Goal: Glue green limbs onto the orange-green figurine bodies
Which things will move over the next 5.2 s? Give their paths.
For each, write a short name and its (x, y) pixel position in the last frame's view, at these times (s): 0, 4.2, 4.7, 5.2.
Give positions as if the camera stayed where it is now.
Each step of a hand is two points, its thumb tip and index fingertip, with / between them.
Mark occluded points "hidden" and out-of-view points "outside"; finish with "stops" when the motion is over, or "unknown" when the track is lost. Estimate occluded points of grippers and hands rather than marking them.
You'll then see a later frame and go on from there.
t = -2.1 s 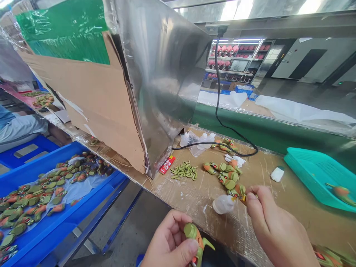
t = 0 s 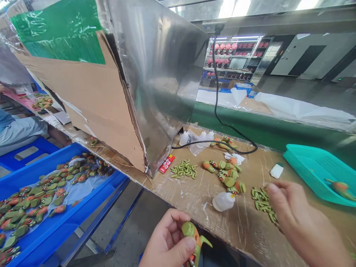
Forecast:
translucent glue bottle with yellow tip: (224, 202) hidden (287, 190) (280, 175)
orange-green figurine: (193, 240) (216, 255) (204, 241) (195, 230)
left hand: (194, 239)/(189, 222) (217, 250)/(208, 228) unknown

